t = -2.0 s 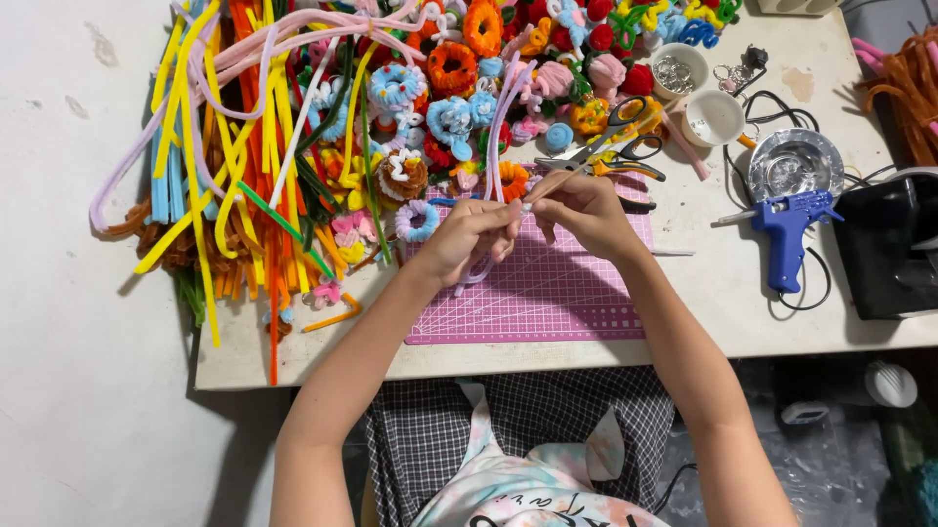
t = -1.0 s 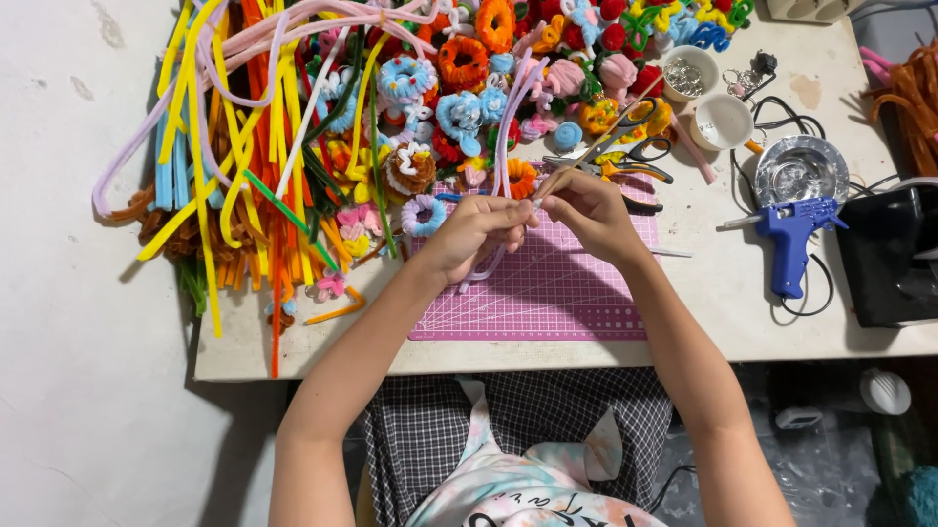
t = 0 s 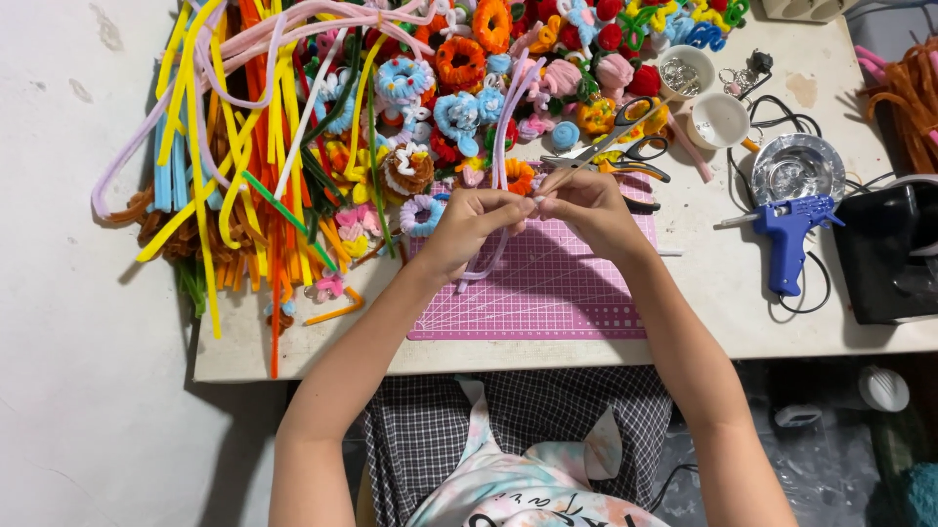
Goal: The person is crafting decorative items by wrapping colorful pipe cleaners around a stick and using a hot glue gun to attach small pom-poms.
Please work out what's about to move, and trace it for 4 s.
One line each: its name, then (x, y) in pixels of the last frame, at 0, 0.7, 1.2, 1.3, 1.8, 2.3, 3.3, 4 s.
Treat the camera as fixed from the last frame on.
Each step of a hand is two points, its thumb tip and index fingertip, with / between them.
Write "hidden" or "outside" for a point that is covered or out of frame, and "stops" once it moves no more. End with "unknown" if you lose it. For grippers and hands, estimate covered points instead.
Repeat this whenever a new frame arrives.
left hand: (528, 206)/(534, 209) (531, 200)/(527, 209) (524, 206)/(527, 193) (515, 200)/(520, 193) (538, 216)/(538, 220) (527, 200)/(523, 196) stops

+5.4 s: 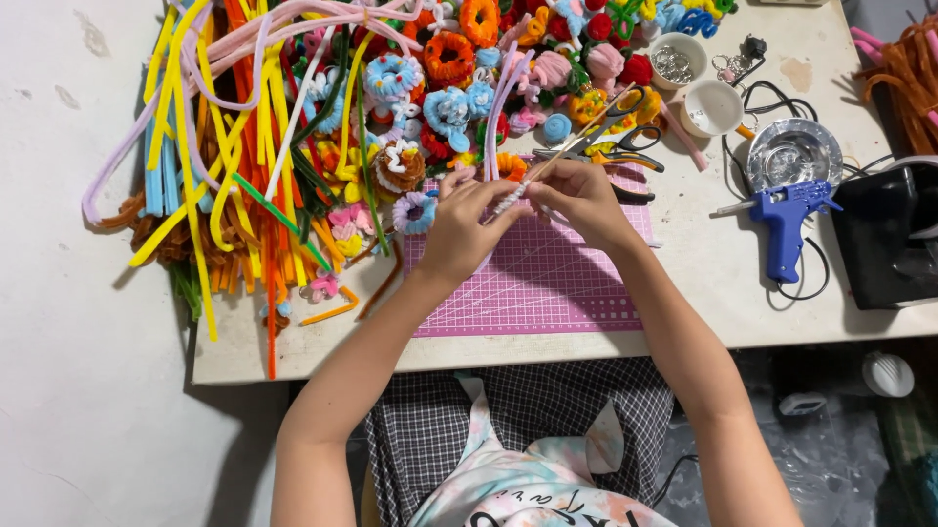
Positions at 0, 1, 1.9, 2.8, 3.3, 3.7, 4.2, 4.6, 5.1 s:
pale lavender pipe cleaner: (511, 198) (520, 185) (522, 185) (528, 196) (523, 197) (525, 191) (514, 196) (531, 189) (522, 194)
left hand: (532, 209)/(519, 185) (516, 194)/(513, 191) (518, 192)/(512, 192) (522, 204)/(521, 221) (523, 199)/(516, 201) (519, 201)/(518, 197) (526, 204)/(521, 186) (522, 199)/(520, 198) (528, 205)/(521, 187)
right hand: (524, 190)/(521, 185) (528, 190)/(519, 182) (526, 190)/(520, 187) (522, 212)/(518, 193) (519, 203)/(515, 189) (531, 204)/(520, 189) (536, 186)/(532, 179) (537, 193)/(529, 183) (536, 184)/(538, 186)

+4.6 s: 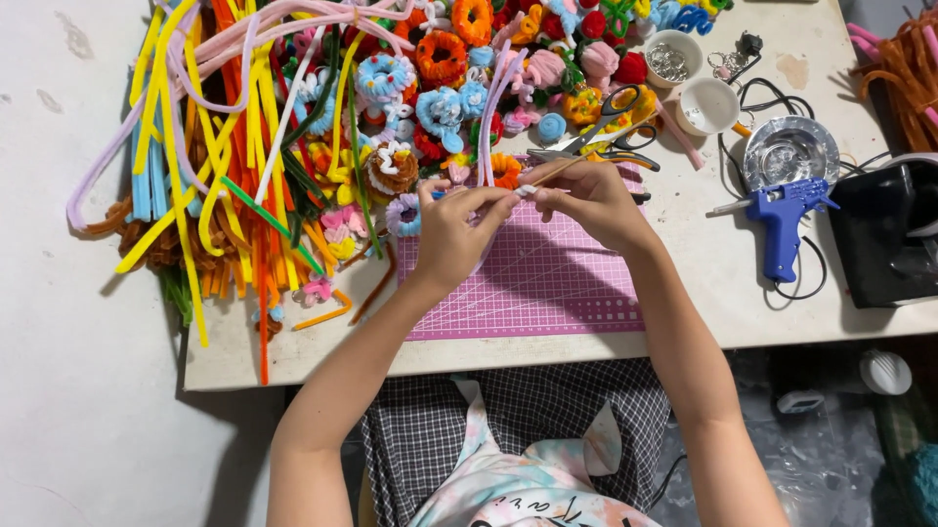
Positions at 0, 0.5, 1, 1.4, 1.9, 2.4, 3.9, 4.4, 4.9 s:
thin wooden stick: (547, 177) (543, 171) (544, 177) (538, 174) (541, 176) (536, 178) (547, 151) (550, 168) (538, 167)
pale lavender pipe cleaner: (525, 190) (516, 195) (526, 190) (505, 205) (524, 190) (513, 191) (523, 164) (536, 181) (525, 175)
left hand: (515, 201)/(514, 199) (521, 207)/(515, 188) (520, 201)/(523, 201) (528, 213)/(514, 182) (517, 198)/(521, 200) (512, 203)/(511, 191) (527, 181)/(518, 166) (529, 184)/(533, 184) (521, 178)/(520, 175)
right hand: (531, 195)/(523, 185) (529, 185)/(532, 187) (532, 194)/(527, 181) (524, 188)/(526, 189) (529, 192)/(523, 181) (519, 189)/(519, 188) (528, 159)/(527, 165) (532, 183)/(532, 182) (523, 179)/(526, 174)

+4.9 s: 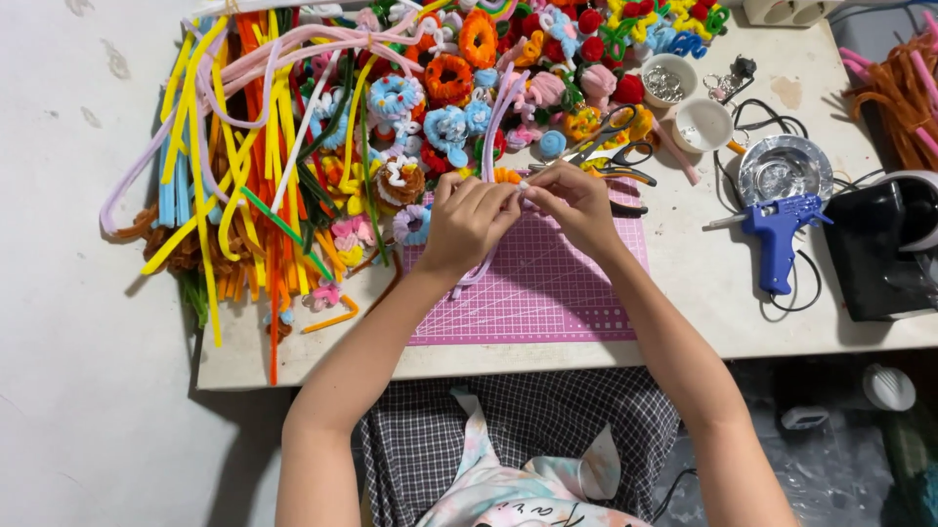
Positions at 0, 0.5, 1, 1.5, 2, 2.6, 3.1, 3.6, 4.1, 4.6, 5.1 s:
thin wooden stick: (535, 181) (539, 182) (538, 185) (531, 188) (538, 200) (537, 194) (532, 187) (536, 199) (532, 185) (537, 202) (536, 185)
pale lavender pipe cleaner: (523, 189) (530, 192) (529, 194) (519, 197) (528, 207) (529, 203) (524, 193) (512, 244) (521, 191) (531, 208) (527, 194)
left hand: (519, 191)/(518, 188) (531, 202)/(541, 200) (524, 198)/(519, 199) (518, 203)/(516, 192) (523, 207)/(526, 224) (530, 204)/(531, 231) (525, 201)/(519, 201) (528, 209)/(542, 230) (514, 198)/(513, 192) (528, 209)/(539, 224) (520, 199)/(515, 194)
right hand: (521, 192)/(524, 187) (531, 190)/(530, 191) (532, 198)/(527, 188) (527, 191)/(527, 192) (525, 204)/(522, 202) (531, 204)/(528, 202) (529, 194)/(529, 197) (532, 201)/(533, 204) (523, 192)/(526, 199) (532, 207)/(531, 205) (530, 192)/(528, 190)

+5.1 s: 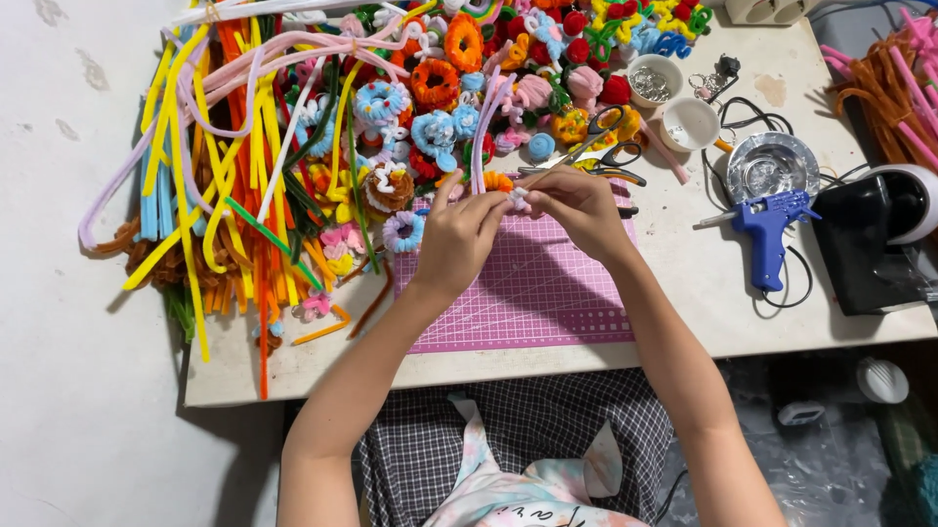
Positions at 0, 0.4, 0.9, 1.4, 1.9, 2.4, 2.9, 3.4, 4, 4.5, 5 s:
thin wooden stick: (528, 189) (523, 190) (524, 195) (518, 191) (520, 204) (518, 193) (518, 198) (523, 210) (515, 196) (513, 194) (517, 203)
pale lavender pipe cleaner: (519, 198) (519, 199) (517, 202) (511, 197) (497, 236) (513, 195) (496, 234) (518, 216) (512, 197) (509, 199) (511, 209)
left hand: (512, 203)/(507, 198) (524, 209)/(517, 195) (513, 205)/(511, 208) (509, 205)/(508, 199) (521, 205)/(524, 212) (510, 200)/(505, 196) (523, 204)/(522, 203) (520, 214)/(523, 214) (511, 202)/(506, 202) (524, 210)/(514, 191) (508, 212)/(511, 216)

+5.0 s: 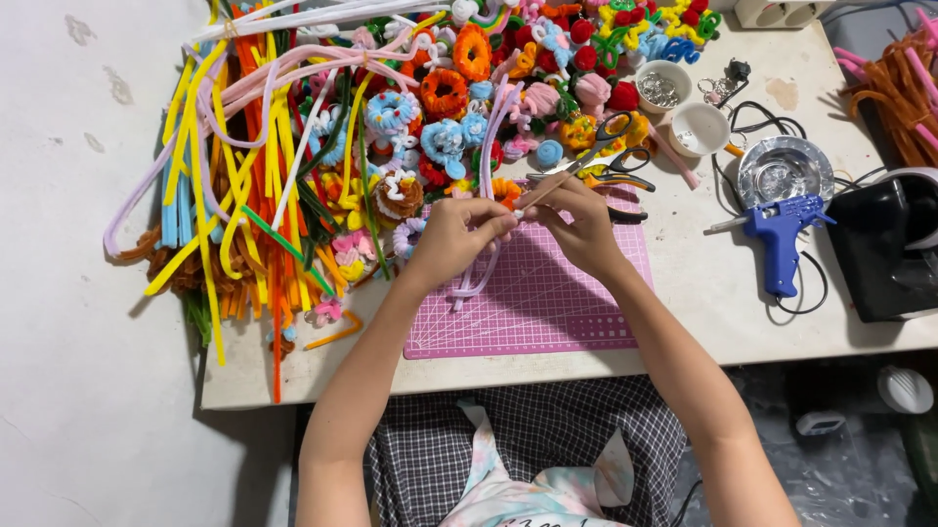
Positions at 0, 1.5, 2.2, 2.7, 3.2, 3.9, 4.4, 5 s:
thin wooden stick: (523, 209) (523, 235) (522, 205) (519, 202) (520, 206) (513, 235) (523, 208) (517, 206)
pale lavender pipe cleaner: (517, 215) (508, 252) (522, 205) (522, 201) (521, 206) (501, 251) (528, 206) (522, 204)
left hand: (514, 218)/(518, 222) (529, 231)/(533, 243) (518, 207)/(523, 212) (521, 210)/(518, 204) (535, 215)/(520, 196) (528, 213)/(535, 223) (526, 211)/(527, 209) (521, 206)/(518, 200)
right hand: (522, 203)/(514, 203) (529, 224)/(533, 223) (528, 200)/(525, 195) (526, 200)/(525, 199) (528, 197)/(531, 200) (532, 207)/(532, 213) (535, 203)/(531, 205) (522, 203)/(519, 201)

